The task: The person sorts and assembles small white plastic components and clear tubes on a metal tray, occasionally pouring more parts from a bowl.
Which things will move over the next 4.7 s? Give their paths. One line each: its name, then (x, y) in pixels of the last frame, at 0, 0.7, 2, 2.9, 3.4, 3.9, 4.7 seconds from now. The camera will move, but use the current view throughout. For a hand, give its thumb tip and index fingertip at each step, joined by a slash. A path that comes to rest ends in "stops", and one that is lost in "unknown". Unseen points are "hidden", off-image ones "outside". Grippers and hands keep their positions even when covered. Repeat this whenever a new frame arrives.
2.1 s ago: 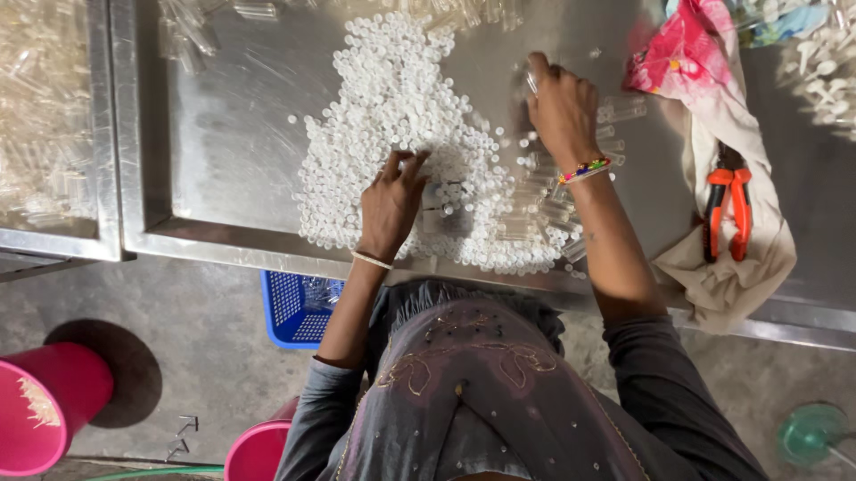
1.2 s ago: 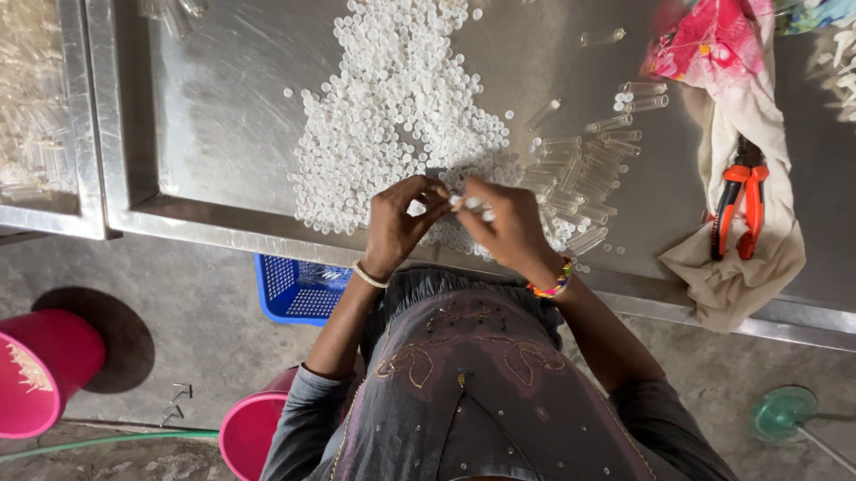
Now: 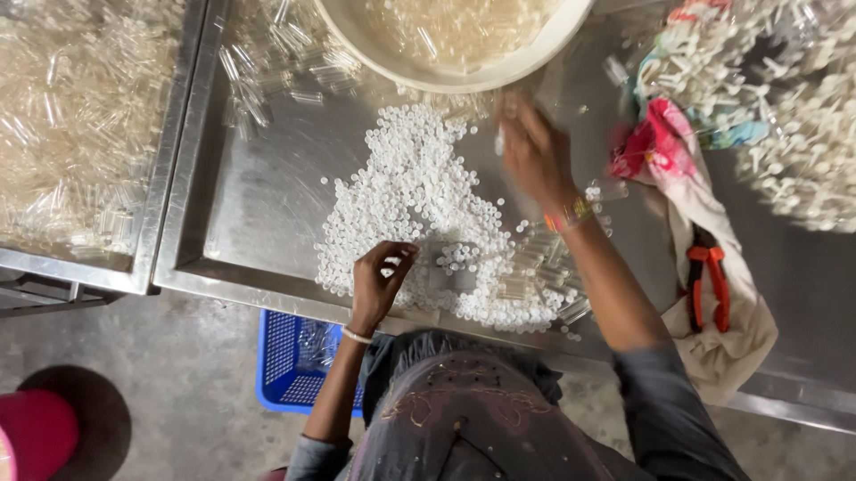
large white bowl: (455, 27) (432, 40) hidden hidden outside outside (489, 15)
left hand: (413, 256)/(416, 247) (419, 105)/(424, 107) (54, 137)/(68, 137) (120, 65)/(111, 52) outside outside (408, 22)/outside
right hand: (506, 121)/(496, 106) (532, 164)/(544, 138) (550, 161)/(558, 145) (552, 145)/(560, 126) (565, 139)/(574, 120) (560, 135)/(568, 119) (550, 134)/(557, 118)

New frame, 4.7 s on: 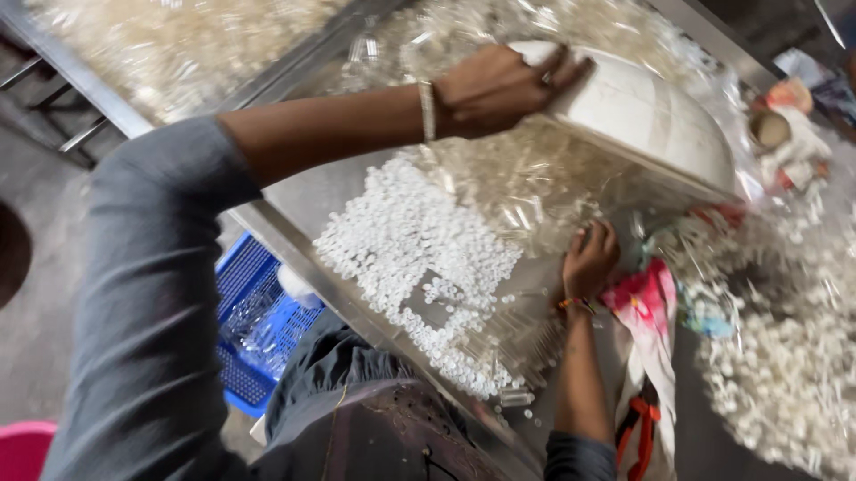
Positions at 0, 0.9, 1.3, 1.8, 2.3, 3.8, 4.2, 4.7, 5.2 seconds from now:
large white bowl: (635, 118) (543, 84) (572, 94) stops
handful of clear tubes with white caps: hidden hidden hidden hidden hidden (492, 241) (479, 237) (513, 249) (510, 213)
left hand: (544, 85)/(593, 47) (461, 124)/(458, 118) (460, 145)/(458, 138) (382, 236)/(369, 180) (451, 219)/(452, 177) (471, 232)/(478, 225) (466, 232)/(478, 217) (464, 197)/(463, 192) (468, 239)/(475, 237)
right hand: (584, 231)/(595, 222) (586, 228)/(600, 218) (587, 215)/(600, 204) (596, 200)/(608, 193) (523, 187)/(519, 172) (515, 247)/(503, 241) (466, 246)/(471, 232) (492, 228)/(501, 231) (495, 208)/(509, 206)

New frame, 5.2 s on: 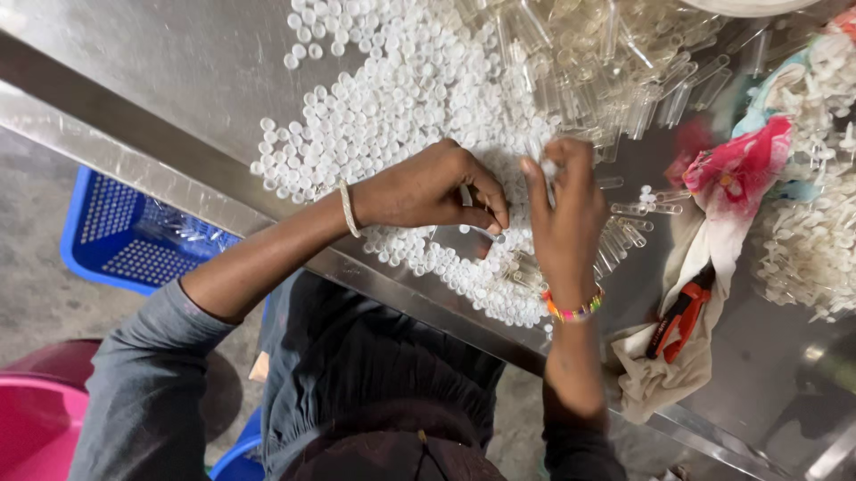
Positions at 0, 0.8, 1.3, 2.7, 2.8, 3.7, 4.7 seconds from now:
handful of clear tubes with white caps: (550, 167) (480, 209) (508, 251) (541, 178) (539, 204) (553, 260) (481, 231)
left hand: (490, 225)/(501, 221) (478, 190)/(479, 184) (481, 142)/(477, 127) (469, 141)/(476, 125) (471, 142)/(471, 132) (492, 229)/(505, 220) (473, 149)/(469, 139)
right hand: (527, 159)/(547, 153) (474, 207)/(491, 208) (494, 240)/(505, 223) (522, 169)/(536, 159) (520, 193)/(536, 183) (531, 231)/(541, 245) (474, 201)/(494, 217)

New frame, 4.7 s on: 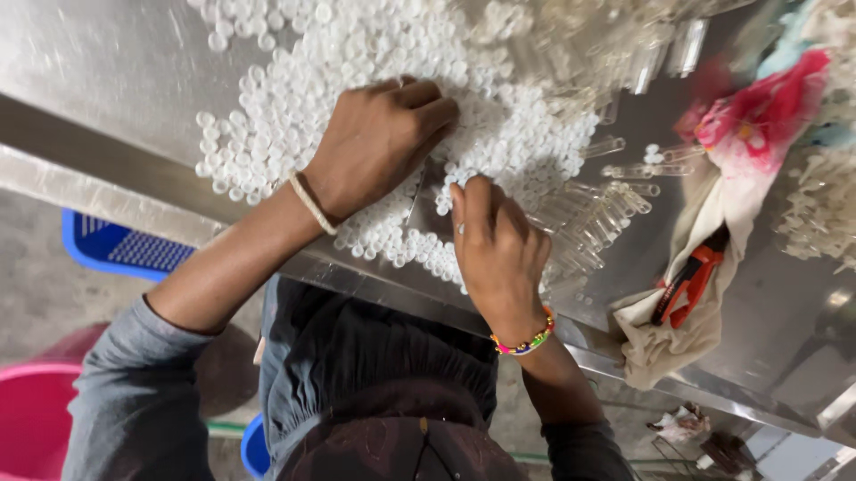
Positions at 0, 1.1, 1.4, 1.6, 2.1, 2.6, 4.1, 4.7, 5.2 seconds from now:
handful of clear tubes with white caps: (463, 224) (501, 195) (488, 183) (459, 177) (457, 177) (453, 168) (457, 182) (535, 159) (533, 183)
left hand: (446, 134)/(440, 123) (453, 207)/(467, 196) (453, 210)/(465, 197) (451, 214)/(465, 196) (448, 216)/(466, 194) (457, 217)/(474, 178) (468, 216)/(482, 171) (479, 223)/(486, 199) (473, 220)/(475, 197)
right hand: (452, 192)/(475, 208) (480, 187)/(490, 179) (473, 188)/(491, 141) (440, 176)/(454, 136) (434, 174)/(458, 130) (439, 186)/(464, 132) (446, 173)/(462, 135) (517, 142)/(524, 117) (508, 172)/(522, 156)

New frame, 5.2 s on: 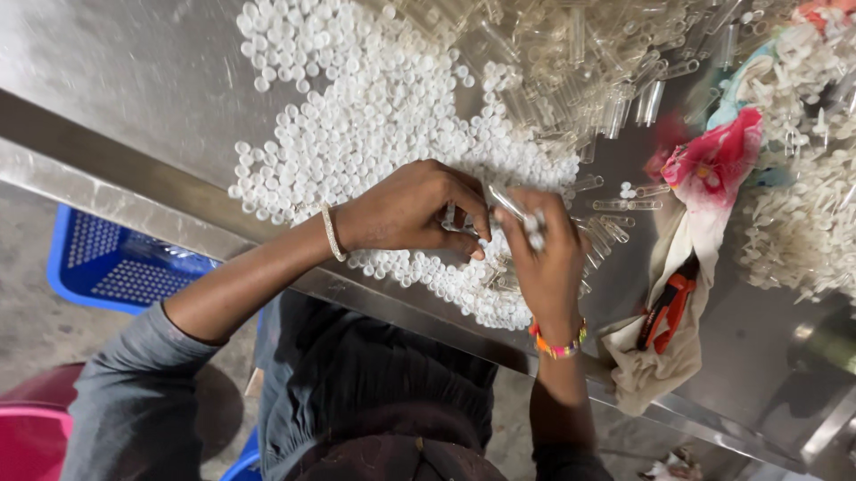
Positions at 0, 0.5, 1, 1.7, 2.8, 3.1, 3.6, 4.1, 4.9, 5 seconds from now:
handful of clear tubes with white caps: (527, 224) (462, 256) (515, 252) hidden (491, 259) (517, 257) (507, 189) (505, 247) (501, 189) (498, 132)
left hand: (475, 257)/(477, 237) (449, 198)/(454, 193) (438, 176)/(439, 164) (451, 230)/(468, 213) (448, 166)/(455, 140) (440, 144)/(438, 132) (460, 202)/(468, 198) (458, 224)/(477, 193) (440, 141)/(442, 130) (441, 150)/(446, 138)
right hand: (505, 215)/(517, 201) (458, 242)/(467, 233) (494, 213)/(507, 211) (501, 171)/(482, 127) (459, 228)/(476, 221) (484, 228)/(505, 218) (489, 179)/(501, 160) (475, 233)/(489, 216) (503, 153)/(507, 137) (505, 115)/(507, 95)

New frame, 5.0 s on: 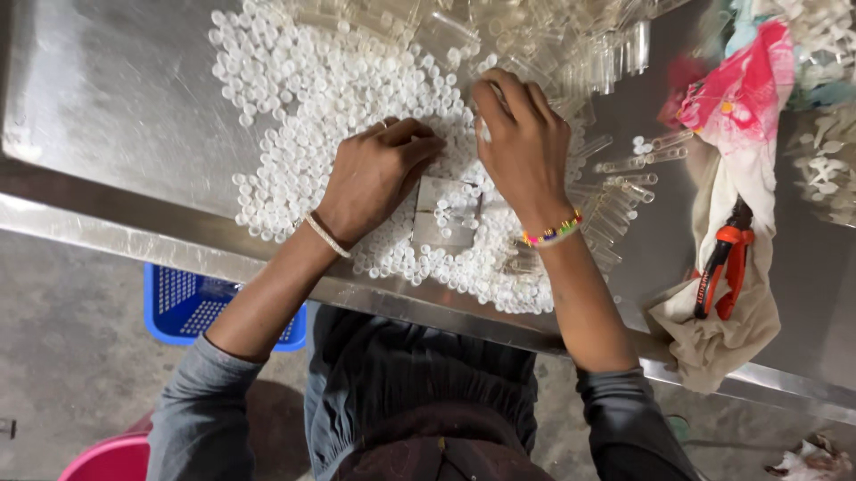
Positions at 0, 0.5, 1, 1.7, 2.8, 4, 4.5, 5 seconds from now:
handful of clear tubes with white caps: (486, 131) (539, 254) (484, 256) (472, 126) (476, 252) hidden hidden hidden
left hand: (433, 157)/(437, 145) (457, 214)/(468, 212) (446, 199)/(449, 190) (436, 164)/(445, 151) (427, 224)/(434, 205) (416, 165)/(421, 149) (415, 147)/(426, 132) (411, 159)/(419, 148)
right hand: (491, 113)/(487, 94) (497, 226)/(509, 208) (448, 231)/(461, 229) (472, 107)/(495, 78) (451, 229)/(461, 205) (458, 74)/outside (527, 296)/(528, 284) (495, 305)/(496, 303)

